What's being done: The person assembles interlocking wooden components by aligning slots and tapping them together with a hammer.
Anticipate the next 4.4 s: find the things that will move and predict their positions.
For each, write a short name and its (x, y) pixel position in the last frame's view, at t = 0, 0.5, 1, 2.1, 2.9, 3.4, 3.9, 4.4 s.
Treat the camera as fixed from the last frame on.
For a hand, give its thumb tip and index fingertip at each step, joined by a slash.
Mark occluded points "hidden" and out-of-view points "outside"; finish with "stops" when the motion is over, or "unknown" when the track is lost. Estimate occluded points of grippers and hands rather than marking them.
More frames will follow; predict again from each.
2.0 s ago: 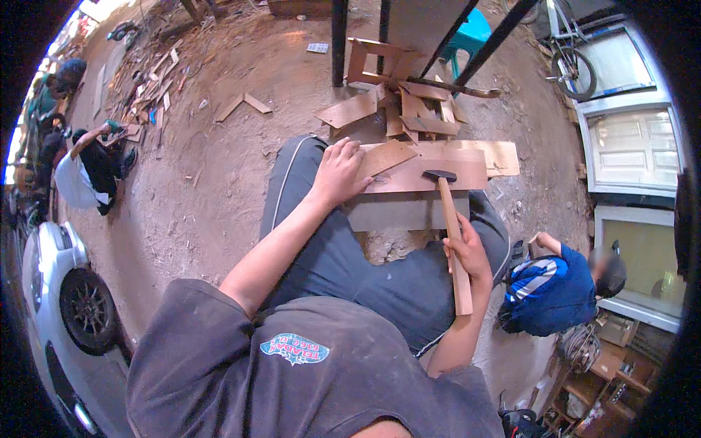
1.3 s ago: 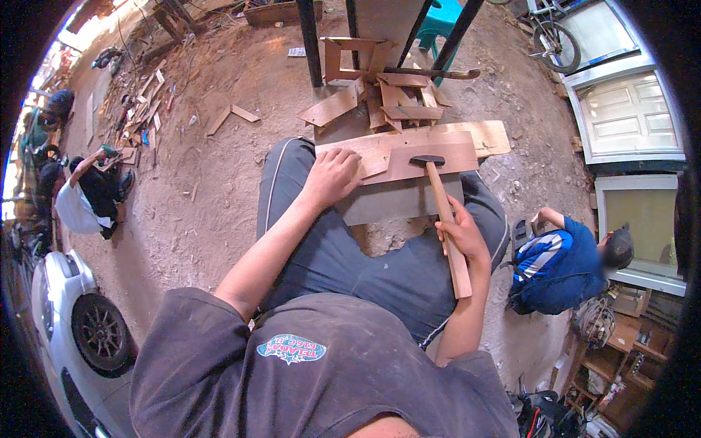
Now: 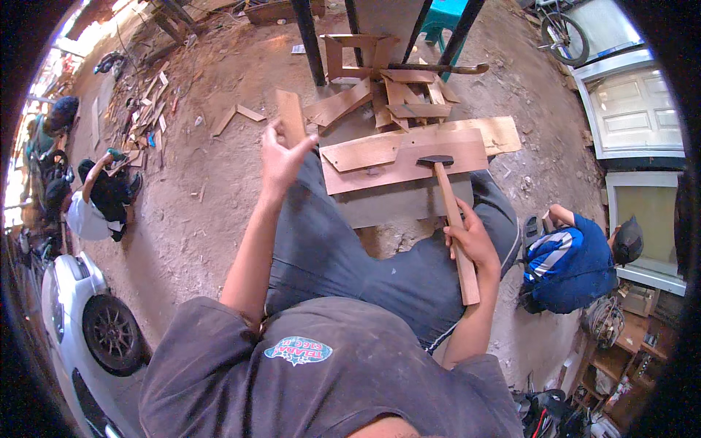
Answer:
wooden-handled hammer: (455, 219) (455, 218) (453, 219) (454, 221) (457, 218) (490, 214) (486, 219) (484, 215)
mitred wooden slat with nails: (361, 154) (361, 154) (361, 154) (376, 147) (373, 147) (412, 154) (423, 147) (423, 147)
mitred wooden slat: (291, 118) (380, 179) (378, 177) (377, 172) (379, 173) (409, 180) (424, 179) (373, 147)
left hand: (314, 139)/(286, 121) (374, 199)/(370, 171) (372, 195)/(369, 180) (378, 189)/(373, 148) (380, 189)/(383, 156) (400, 192)/(416, 165) (406, 186)/(424, 169) (364, 149)/(365, 147)
right hand: (445, 229)/(450, 197) (445, 227)/(451, 198) (443, 227)/(449, 197) (443, 228)/(448, 197) (447, 225)/(451, 196) (486, 212)/(492, 187) (483, 214)/(486, 187) (481, 211)/(485, 185)

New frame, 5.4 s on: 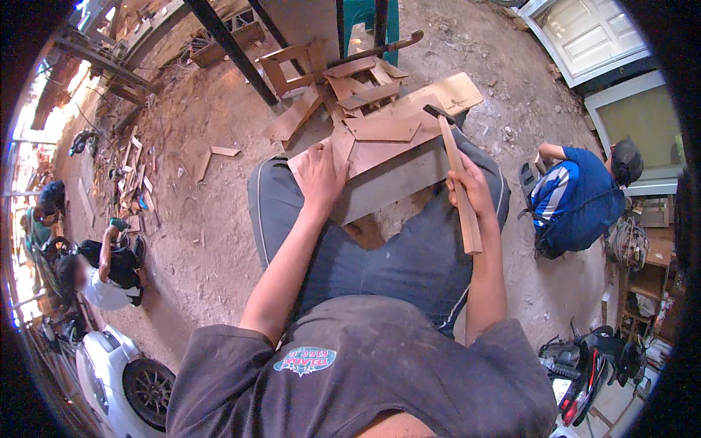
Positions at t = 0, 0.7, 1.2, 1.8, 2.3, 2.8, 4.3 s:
wooden-handled hammer: (457, 175) (447, 182) (446, 184) (445, 183) (444, 182) (444, 181) (401, 210)
mitred wooden slat: (340, 147) (343, 144) (344, 146) (345, 146) (345, 147) (344, 149) (335, 172)
left hand: (347, 165)/(328, 142) (345, 161)/(337, 135) (347, 165)/(338, 139) (350, 166)/(340, 139) (350, 166)/(338, 140) (351, 163)/(339, 138) (327, 266)/(318, 240)
right hand: (450, 171)/(447, 149) (435, 180)/(437, 152) (434, 181)/(438, 152) (434, 181)/(436, 151) (432, 180)/(435, 150) (430, 177)/(432, 150) (391, 201)/(383, 207)

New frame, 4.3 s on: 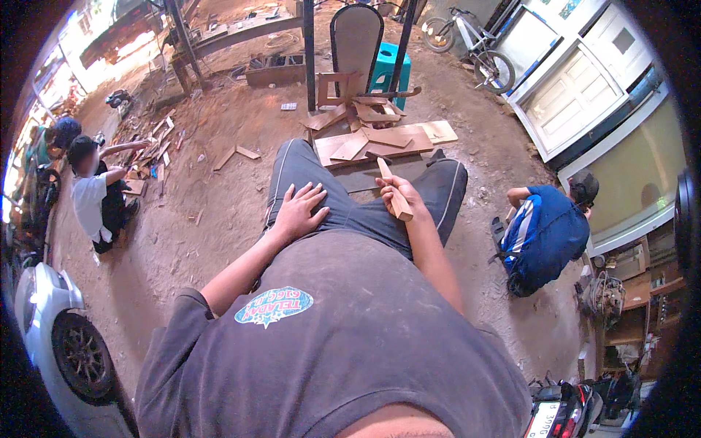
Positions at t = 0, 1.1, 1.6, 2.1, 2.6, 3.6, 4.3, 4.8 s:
wooden-handled hammer: (390, 184) (390, 189) (391, 189) (393, 190) (393, 191) (394, 180) (414, 173) (422, 169)
left hand: (326, 211)/(324, 192) (355, 256)/(379, 251) (352, 219)/(339, 217) (356, 261)/(365, 251) (332, 261)/(356, 246) (313, 232)/(307, 230) (334, 170)/(328, 172) (320, 127)/(312, 119)
right hand: (384, 175)/(377, 179) (382, 178)/(378, 183) (384, 178)/(379, 184) (384, 180)/(380, 185) (383, 178)/(379, 184) (387, 175)/(382, 177) (407, 175)/(403, 175) (413, 172)/(414, 176)

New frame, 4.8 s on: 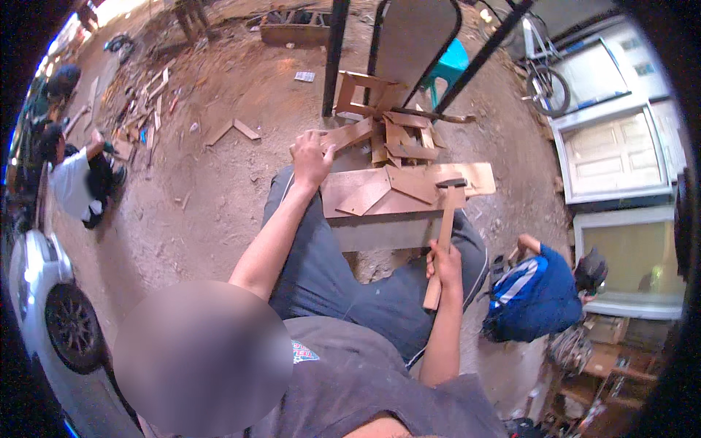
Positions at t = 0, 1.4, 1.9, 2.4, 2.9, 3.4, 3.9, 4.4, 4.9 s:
wooden-handled hammer: (445, 239) (442, 239) (452, 232) (455, 205) (448, 213) (446, 215) (439, 211) (439, 213) (432, 200)
mitred wooden slat with nails: (411, 185) (411, 185) (411, 185) (411, 184) (417, 188) (411, 188) (404, 188) (408, 180) (385, 182)
mitred wooden slat: (365, 194) (365, 194) (365, 194) (381, 189) (361, 217) (372, 230) (373, 227) (358, 209) (358, 209)
narrow mitred wooden slat: (346, 136) (341, 185) (373, 191) (370, 194) (373, 206) (377, 223) (373, 221) (365, 208) (349, 153)
left hand: (334, 148)/(324, 134) (355, 212)/(351, 198) (363, 214)/(346, 191) (364, 218)/(343, 204) (347, 198)/(361, 185) (350, 229)/(357, 206) (341, 223)/(355, 205) (346, 217)/(348, 194) (347, 171)/(341, 166)
right hand: (433, 241)/(433, 243) (433, 238)/(429, 244) (437, 229)/(441, 230) (437, 192)/(444, 207) (440, 200)/(442, 205) (436, 203)/(436, 205) (428, 201)/(430, 204) (431, 200)/(431, 202) (416, 195)/(418, 198)

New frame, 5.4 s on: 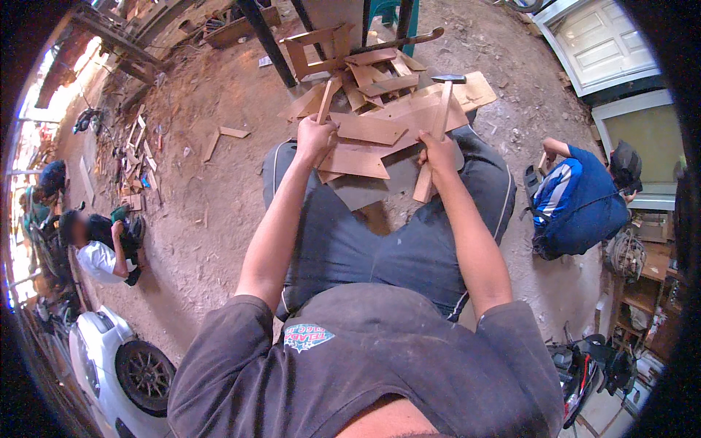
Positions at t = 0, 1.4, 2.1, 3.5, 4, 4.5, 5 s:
narrow mitred wooden slat: (325, 103) (315, 136) (270, 141) (309, 128) (327, 133) (331, 134) (333, 142)
pale mitred wooden slat: hidden hidden hidden (376, 113) (401, 143) (400, 149) (396, 126)
left hand: (337, 123)/(331, 123) (311, 146)/(310, 141) (270, 153)/(278, 146) (307, 141)/(306, 139) (322, 146)/(322, 142) (328, 144)/(322, 139) (333, 175)/(318, 152)
right hand: (421, 130)/(421, 135) (417, 136)/(417, 145) (438, 128)/(452, 136) (384, 96)/(370, 95) (411, 132)/(404, 127) (397, 139)/(396, 130) (389, 139)/(400, 117)

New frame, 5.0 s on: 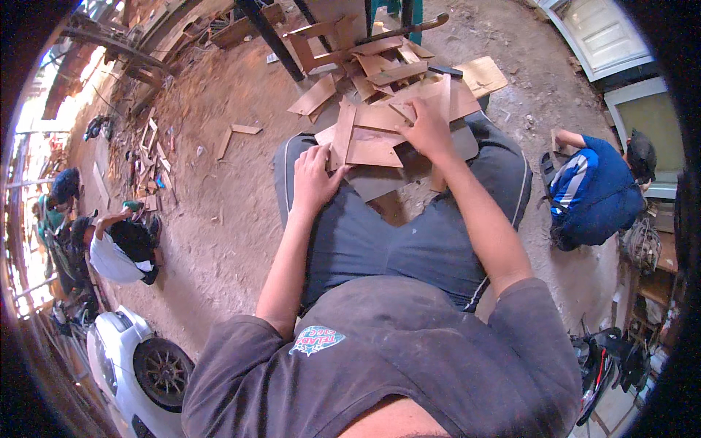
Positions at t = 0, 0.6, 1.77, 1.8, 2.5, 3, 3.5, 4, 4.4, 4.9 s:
narrow mitred wooden slat: (343, 134) (343, 133) (346, 132) (346, 132) (346, 132) (345, 132) (345, 131) (345, 127) (343, 123) (337, 155)
pale mitred wooden slat: (406, 114) (395, 116) (379, 158) (379, 158) (379, 157) (379, 158) (378, 156) (378, 157) (375, 156) (388, 140)
left hand: (344, 166)/(328, 144) (344, 167)/(331, 143) (347, 168)/(334, 142) (346, 168)/(333, 142) (345, 166)/(335, 141) (346, 165)/(335, 139) (345, 166)/(335, 140) (349, 159)/(331, 139) (348, 144)/(330, 145) (340, 167)/(336, 166)
right hand: (399, 128)/(410, 105) (393, 129)/(396, 106) (378, 169)/(375, 147) (378, 169)/(375, 147) (381, 165)/(376, 144) (379, 166)/(374, 145) (380, 163)/(376, 148) (381, 163)/(374, 147) (379, 161)/(373, 143) (385, 147)/(392, 136)

